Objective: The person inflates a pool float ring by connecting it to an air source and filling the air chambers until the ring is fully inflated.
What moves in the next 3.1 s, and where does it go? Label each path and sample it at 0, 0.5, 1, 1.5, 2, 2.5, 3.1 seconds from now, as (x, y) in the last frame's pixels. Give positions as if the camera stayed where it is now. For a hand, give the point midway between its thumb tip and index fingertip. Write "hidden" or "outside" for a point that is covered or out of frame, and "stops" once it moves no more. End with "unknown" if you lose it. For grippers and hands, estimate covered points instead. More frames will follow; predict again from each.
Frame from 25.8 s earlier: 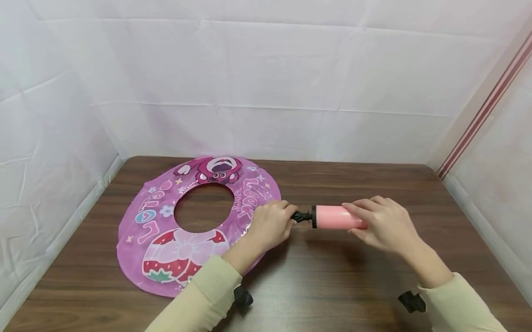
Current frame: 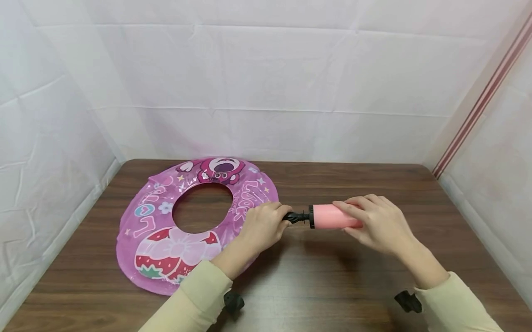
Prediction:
pink hand air pump: (327, 216) (383, 218) (327, 216) (339, 217) (382, 216) (324, 217) (358, 220)
right hand: (331, 215) (385, 216) (332, 213) (344, 216) (380, 216) (328, 214) (362, 219)

